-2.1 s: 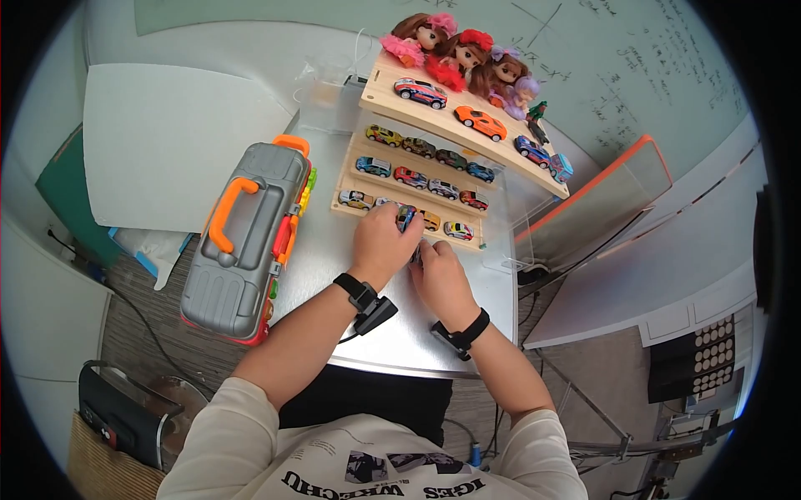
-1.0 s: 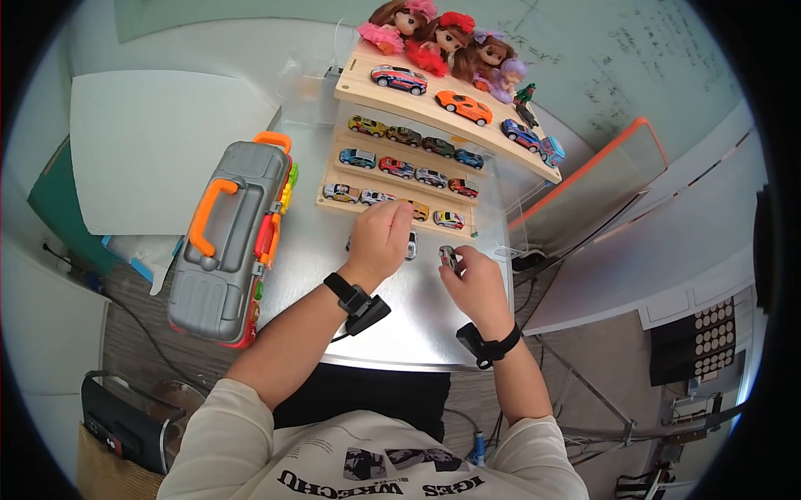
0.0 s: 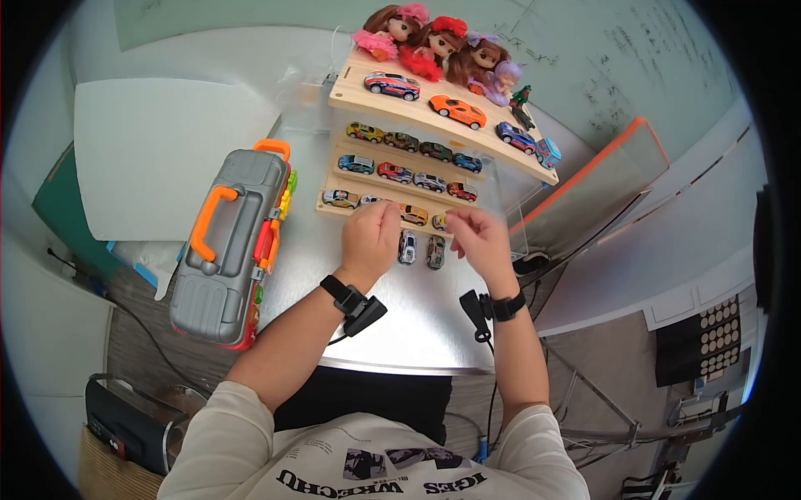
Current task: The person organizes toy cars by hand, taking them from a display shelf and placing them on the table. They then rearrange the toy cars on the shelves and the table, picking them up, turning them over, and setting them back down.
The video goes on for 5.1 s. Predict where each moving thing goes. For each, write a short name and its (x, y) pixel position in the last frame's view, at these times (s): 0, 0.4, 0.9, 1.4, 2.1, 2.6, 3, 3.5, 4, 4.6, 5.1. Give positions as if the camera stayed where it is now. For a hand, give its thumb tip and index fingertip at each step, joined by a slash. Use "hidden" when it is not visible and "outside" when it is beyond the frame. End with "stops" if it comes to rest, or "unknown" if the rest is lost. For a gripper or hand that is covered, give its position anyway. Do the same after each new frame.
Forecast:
bright blue toy race car: hidden hidden (368, 234) (383, 236) (383, 242) stops
left hand: (394, 206)/(396, 216) (390, 208)/(385, 215) (381, 239)/(360, 230) (396, 241)/(380, 230) (399, 229)/(377, 231) (396, 217)/(380, 233) (385, 208)/(373, 222) (366, 198)/(353, 184) (360, 195)/(347, 181) (356, 195)/(346, 186) (354, 204)/(344, 187)
right hand: (450, 220)/(449, 218) (468, 216)/(472, 238) (463, 218)/(465, 239) (458, 218)/(459, 239) (461, 216)/(461, 241) (457, 217)/(459, 241) stops

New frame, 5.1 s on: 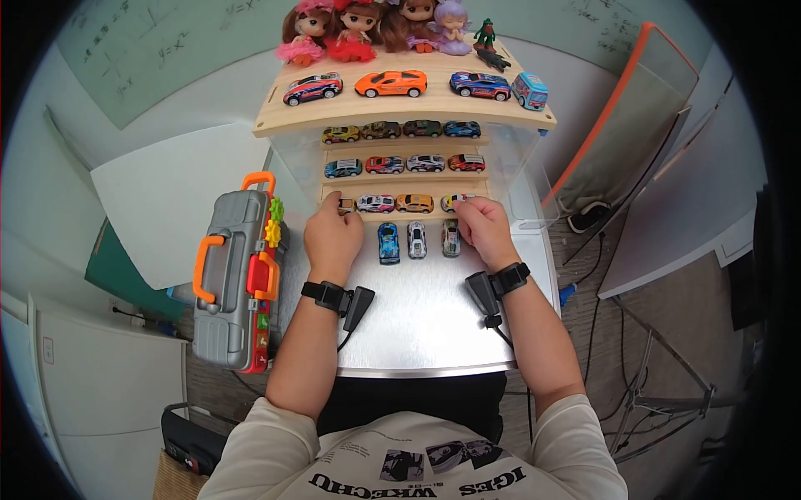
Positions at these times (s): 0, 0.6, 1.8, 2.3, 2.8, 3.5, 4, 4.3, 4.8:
white and gold toy car: (344, 204) (351, 235) (369, 238) (373, 238) (376, 245) stops
white and pink toy car: (376, 203) (376, 203) (376, 203) (376, 203) (380, 204) (370, 201) (333, 259) (331, 267) (337, 248)
left hand: (348, 210)/(337, 195) (357, 238)/(350, 227) (372, 252)/(353, 251) (372, 250)/(351, 252) (379, 212)/(375, 196) (371, 211)/(361, 199) (329, 269)/(325, 255) (325, 272)/(331, 254) (334, 261)/(339, 245)

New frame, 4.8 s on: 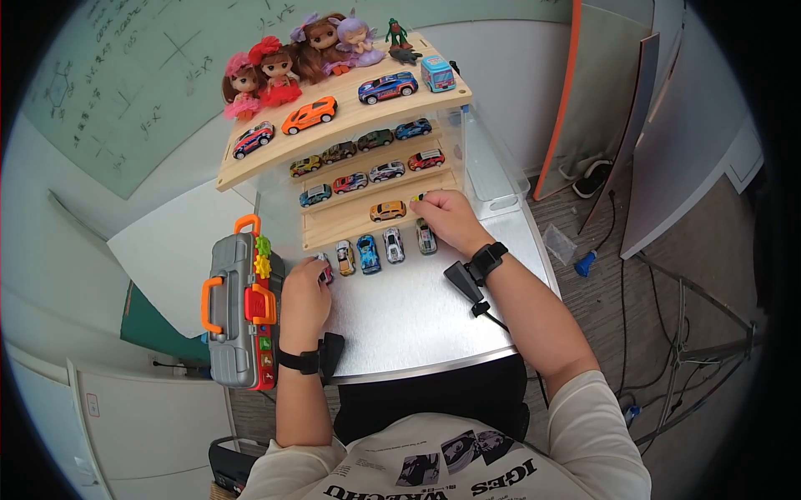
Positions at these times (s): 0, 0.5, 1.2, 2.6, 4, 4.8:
amber yellow toy car: (388, 210) (388, 210) (388, 210) (388, 210) (391, 209) (340, 319)
left hand: (320, 280)/(322, 265) (323, 276)/(321, 267) (327, 274)/(321, 268) (329, 272)/(322, 276) (383, 217)/(380, 198) (335, 328)/(337, 309)

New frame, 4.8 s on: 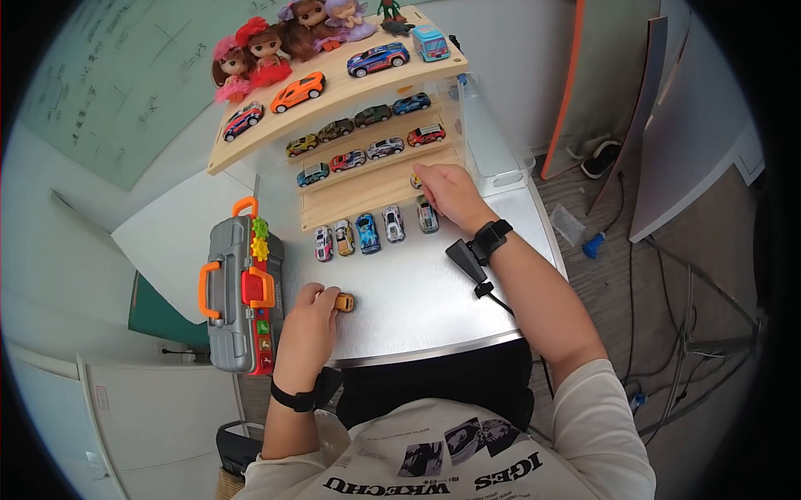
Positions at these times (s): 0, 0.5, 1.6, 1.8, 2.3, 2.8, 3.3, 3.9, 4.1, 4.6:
amber yellow toy car: (338, 301) (321, 286) (326, 278) stops
yellow, white and red toy car: (417, 181) (417, 181) (417, 181) (417, 181) (424, 176) (428, 175) (431, 174) (419, 168) (412, 185) (486, 278)
left hand: (333, 311)/(335, 291) (332, 310)/(326, 287) (336, 301)/(304, 267) (332, 299)/(299, 271) (323, 302)/(299, 277) (323, 301)/(303, 277) (319, 298)/(307, 283) stops
right hand: (416, 168)/(425, 197) (415, 169)/(428, 197) (413, 170)/(426, 196) (413, 172)/(427, 196) (425, 179)/(420, 167) (429, 185)/(424, 169) (430, 184)/(429, 169) (414, 177)/(415, 161) (410, 195)/(411, 176) (475, 288)/(486, 264)

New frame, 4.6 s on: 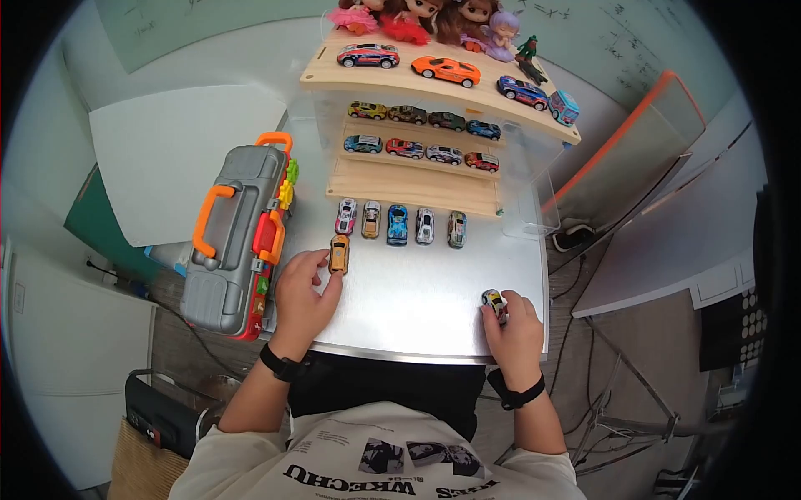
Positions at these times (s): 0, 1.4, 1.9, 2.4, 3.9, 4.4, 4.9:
yellow, white and red toy car: (494, 305) (485, 232) stops
teal and white toy car: (363, 144) (363, 144) (363, 144) (363, 144) (376, 156) (390, 294) (377, 268)
left hand: (336, 276)/(327, 254) (335, 278)/(330, 255) (336, 277)/(330, 255) (341, 277)/(333, 253) (386, 176)/(385, 151) (388, 313)/(403, 290) (381, 296)/(392, 277)
right hand: (487, 311)/(503, 294) (489, 250)/(487, 231) (463, 243)/(467, 228) (383, 285)/(387, 294) (411, 283)/(421, 296) (431, 258)/(444, 276) (427, 262)/(439, 280)

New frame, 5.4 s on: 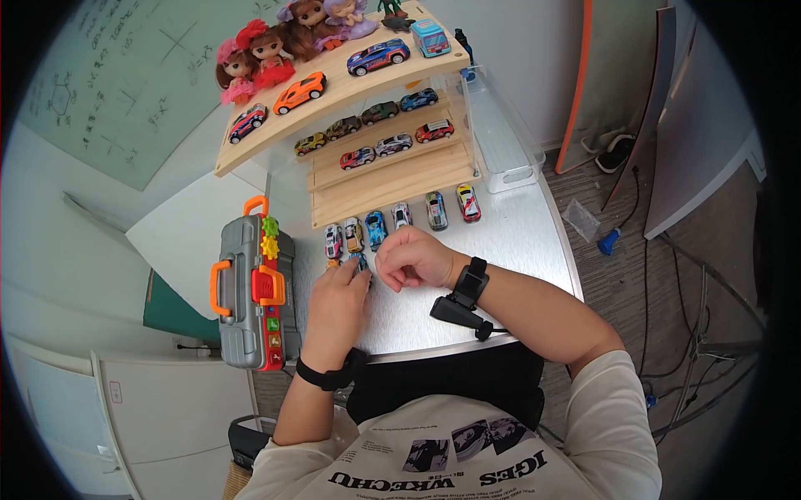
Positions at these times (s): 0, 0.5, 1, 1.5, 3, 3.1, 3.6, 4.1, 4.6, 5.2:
red patterned toy car: (357, 157) (357, 157) (357, 157) (357, 157) (356, 160) (352, 162) (378, 195) (405, 221) (418, 256) (398, 283)
grey toy toolbox with orange handles: (252, 290) (252, 290) (252, 290) (252, 290) (252, 290) (252, 290) (247, 287) (246, 229) (239, 224) (230, 235)
left hand: (362, 291)/(365, 271) (322, 211)/(313, 208) (330, 195)/(313, 183) (324, 203)/(321, 197) (300, 221)/(300, 224) (283, 252)/(279, 251) (267, 346)/(210, 327) (267, 283)/(214, 266) (257, 269)/(206, 255) (333, 231)/(335, 249)
right hand: (385, 266)/(401, 279) (384, 269)/(399, 280) (382, 271)/(394, 284) (383, 269)/(397, 280) (352, 170)/(350, 156) (348, 176)/(346, 160) (367, 221)/(369, 198) (395, 246)/(397, 221) (408, 273)/(422, 259) (390, 305)/(387, 268)

